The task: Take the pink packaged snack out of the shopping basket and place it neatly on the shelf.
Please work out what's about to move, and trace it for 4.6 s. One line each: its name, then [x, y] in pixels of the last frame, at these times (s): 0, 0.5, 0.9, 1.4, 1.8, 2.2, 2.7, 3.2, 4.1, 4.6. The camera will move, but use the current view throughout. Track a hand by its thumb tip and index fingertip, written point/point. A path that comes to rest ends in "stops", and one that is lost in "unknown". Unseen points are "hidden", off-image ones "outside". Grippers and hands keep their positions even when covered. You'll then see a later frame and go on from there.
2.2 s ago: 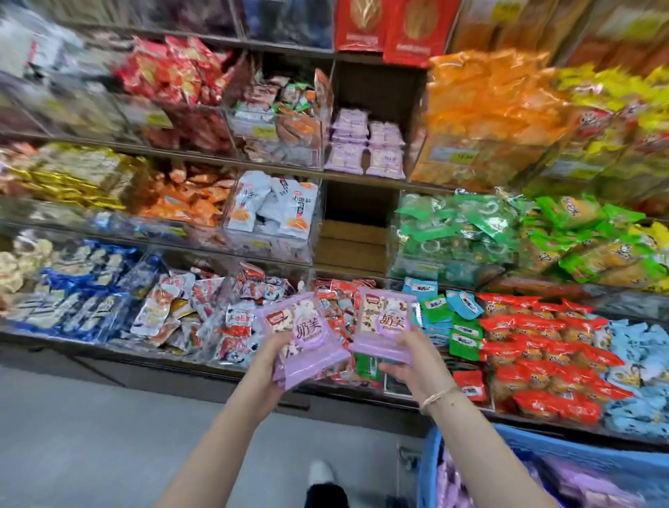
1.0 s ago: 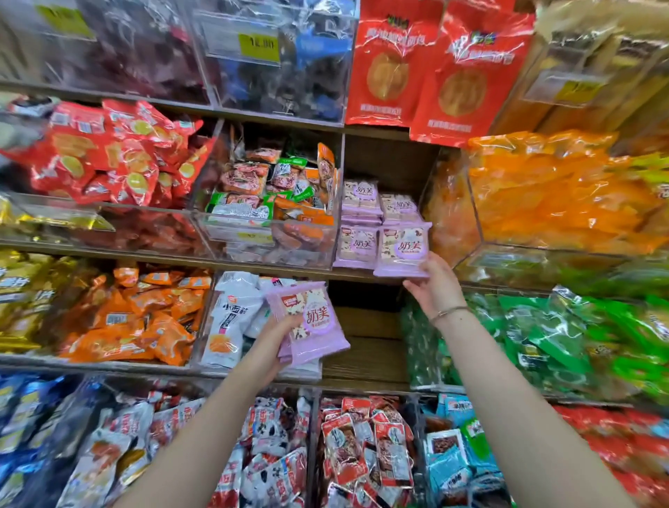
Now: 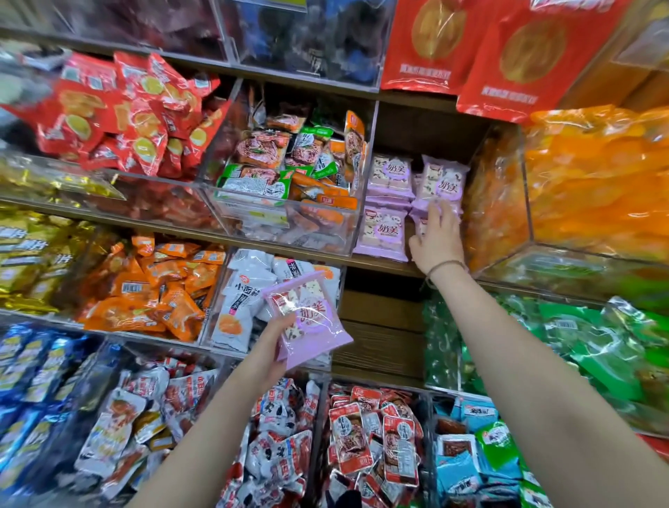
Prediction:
pink snack packet: [307, 318] [309, 316] [336, 308] [398, 224] [384, 224] stops
pink snack packet: hidden hidden [292, 320] [304, 316] [304, 317] [306, 319] [443, 249] [441, 235] stops
pink snack packet: [304, 324] [306, 321] [293, 325] [303, 322] [302, 321] [301, 324] [301, 319] [302, 321] [307, 318] [429, 261]
left hand: [301, 315]/[308, 309] [302, 314]/[310, 307] [298, 312]/[303, 311] [305, 317]/[302, 312] [294, 309]/[304, 308] [280, 303]/[308, 304] [291, 310]/[305, 309] [291, 309]/[307, 307] [295, 301]/[310, 301] [354, 207]/[338, 210]
right hand: [417, 232]/[433, 205] [378, 253]/[388, 239] [338, 318]/[351, 305] [420, 231]/[413, 231] [400, 232]/[412, 217] [329, 325]/[330, 328] [467, 258]/[455, 261] [440, 282]/[467, 266] [380, 272]/[401, 238] [445, 271]/[437, 267]

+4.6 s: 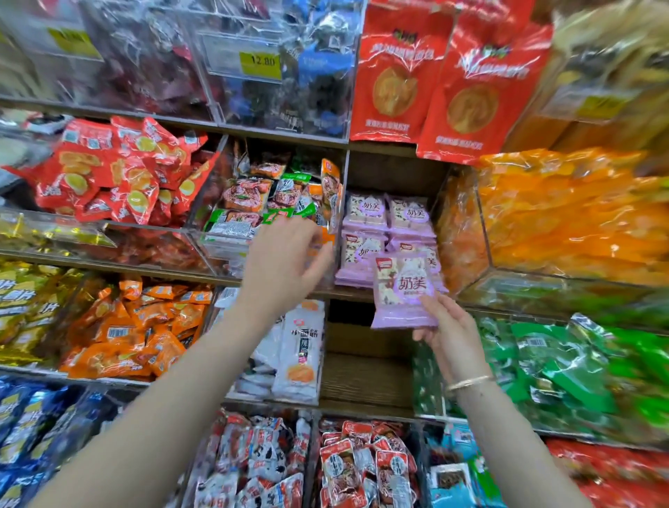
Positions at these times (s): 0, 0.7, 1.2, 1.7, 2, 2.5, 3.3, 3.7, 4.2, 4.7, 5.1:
pink snack packet: [405, 289] [367, 200] stops
left hand: [330, 243]/[317, 247] [314, 226]/[298, 242] [316, 265]/[311, 256] outside outside outside outside outside outside outside outside
right hand: [419, 297]/[412, 294] [373, 210]/[385, 204] [385, 246]/[392, 230] outside outside outside outside outside outside outside outside

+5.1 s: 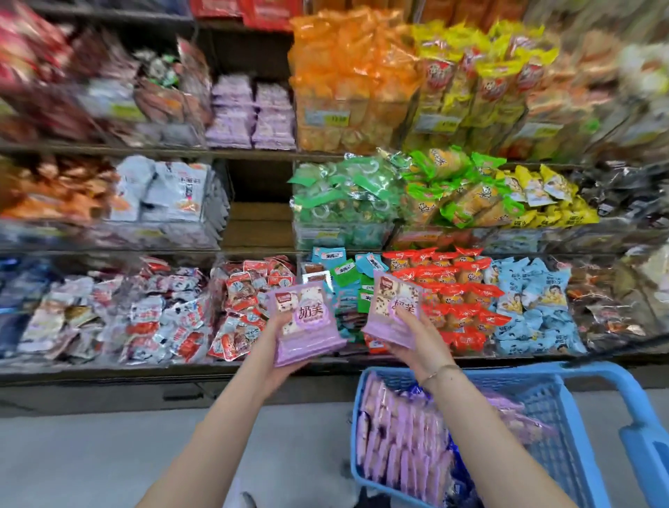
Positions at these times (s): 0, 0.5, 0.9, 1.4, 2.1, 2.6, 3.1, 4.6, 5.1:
pink snack packet: [393, 309] [292, 261] [268, 183] [255, 118] [268, 86] stops
pink snack packet: [305, 320] [174, 262] [181, 203] [199, 187] [195, 190] [195, 189] [195, 189] [225, 113] [225, 113]
pink snack packet: [302, 329] [161, 267] [173, 204] [194, 185] [191, 188] [191, 186] [191, 187] [189, 188] [254, 127]
left hand: [298, 319]/[310, 316] [159, 258]/[178, 252] [166, 195]/[179, 193] [188, 179]/[199, 178] [183, 178]/[196, 182] [182, 177]/[197, 182] [180, 178]/[195, 184] [180, 179]/[194, 182] [179, 89]/[173, 93]
right hand: [394, 309]/[394, 299] [292, 272]/[310, 258] [278, 183]/[279, 180] [265, 130]/[269, 115] [265, 109]/[284, 87] [268, 110]/[269, 89] [219, 127]/[222, 106] [217, 130]/[232, 113] [269, 124]/[266, 124]

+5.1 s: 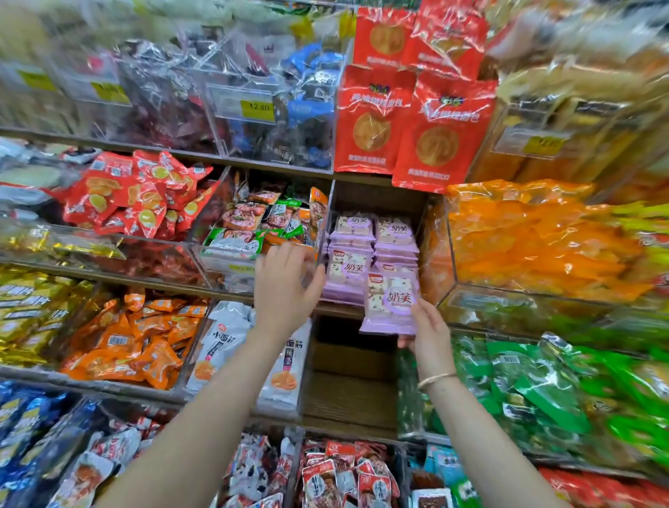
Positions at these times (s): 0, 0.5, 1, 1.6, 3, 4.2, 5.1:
pink snack packet: [391, 301] [401, 279] [399, 276] [399, 269] stops
left hand: [320, 265]/[309, 264] [319, 250]/[303, 258] [318, 253]/[302, 259] [318, 252]/[304, 258] outside outside outside
right hand: [413, 303]/[405, 298] [411, 309]/[411, 299] [387, 307]/[388, 275] [343, 300]/[348, 268] outside outside outside

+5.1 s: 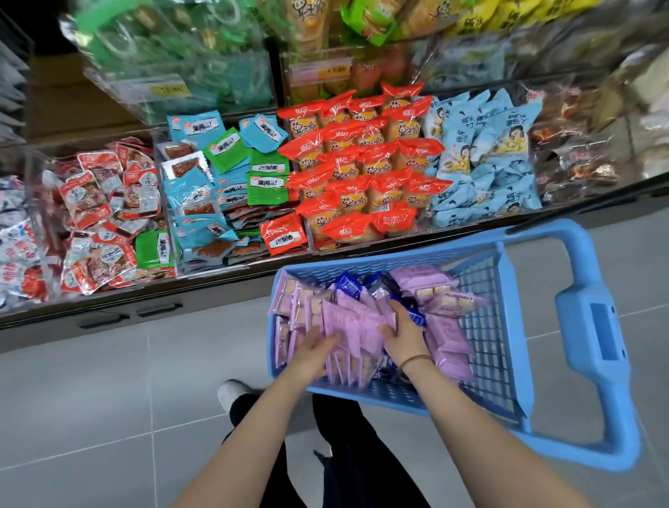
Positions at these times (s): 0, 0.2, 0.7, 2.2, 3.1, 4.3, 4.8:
pink snack packet: [374, 314] [365, 309] [364, 312] [52, 191] outside outside outside
pink snack packet: [345, 326] [345, 311] [333, 316] outside outside outside outside
left hand: [339, 334]/[324, 326] [337, 298]/[334, 303] [341, 318]/[327, 317] outside outside outside outside
right hand: [383, 325]/[388, 300] [344, 327]/[363, 294] [366, 305]/[355, 299] [55, 208]/[76, 162] outside outside outside

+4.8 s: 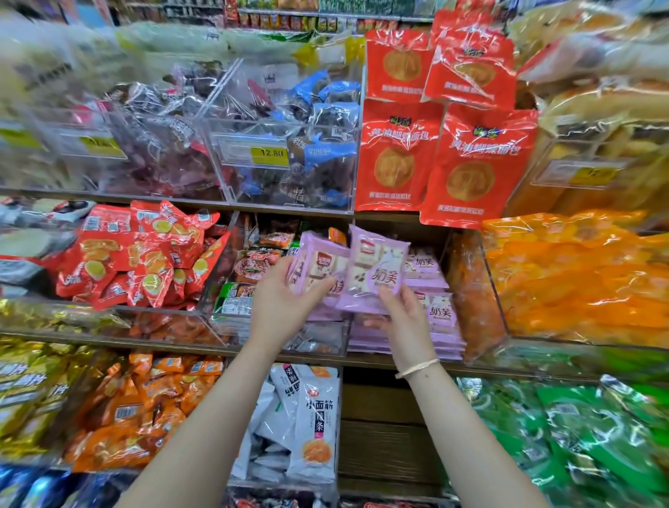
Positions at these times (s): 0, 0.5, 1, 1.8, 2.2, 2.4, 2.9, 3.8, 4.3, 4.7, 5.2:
pink snack packet: [374, 271] [426, 259] [425, 261] [435, 264] [435, 264] [435, 264] [435, 264] [435, 264] hidden hidden hidden
pink snack packet: [326, 274] [328, 274] [328, 275] [392, 262] [397, 276] [405, 287] [378, 251] stops
pink snack packet: [316, 275] [319, 275] [320, 276] [316, 274] [317, 272] [318, 273] [318, 274] [390, 247] [436, 262] [433, 260] [421, 249]
left hand: [334, 279]/[316, 266] [328, 277]/[315, 269] [329, 278]/[318, 268] [316, 270]/[310, 277] [316, 274]/[307, 284] [318, 276]/[304, 287] [320, 278]/[307, 284] [389, 258]/[378, 257] [381, 296]/[365, 314] [377, 298]/[364, 312] [374, 300]/[364, 313]
right hand: [377, 287]/[377, 281] [432, 261]/[434, 263] [434, 291]/[460, 272] [391, 285]/[386, 287] [407, 286]/[402, 275] [412, 301]/[409, 288] [394, 247]/[391, 242] [389, 281]/[386, 274] [440, 270]/[435, 272] [438, 300]/[457, 277] [423, 271]/[427, 250]

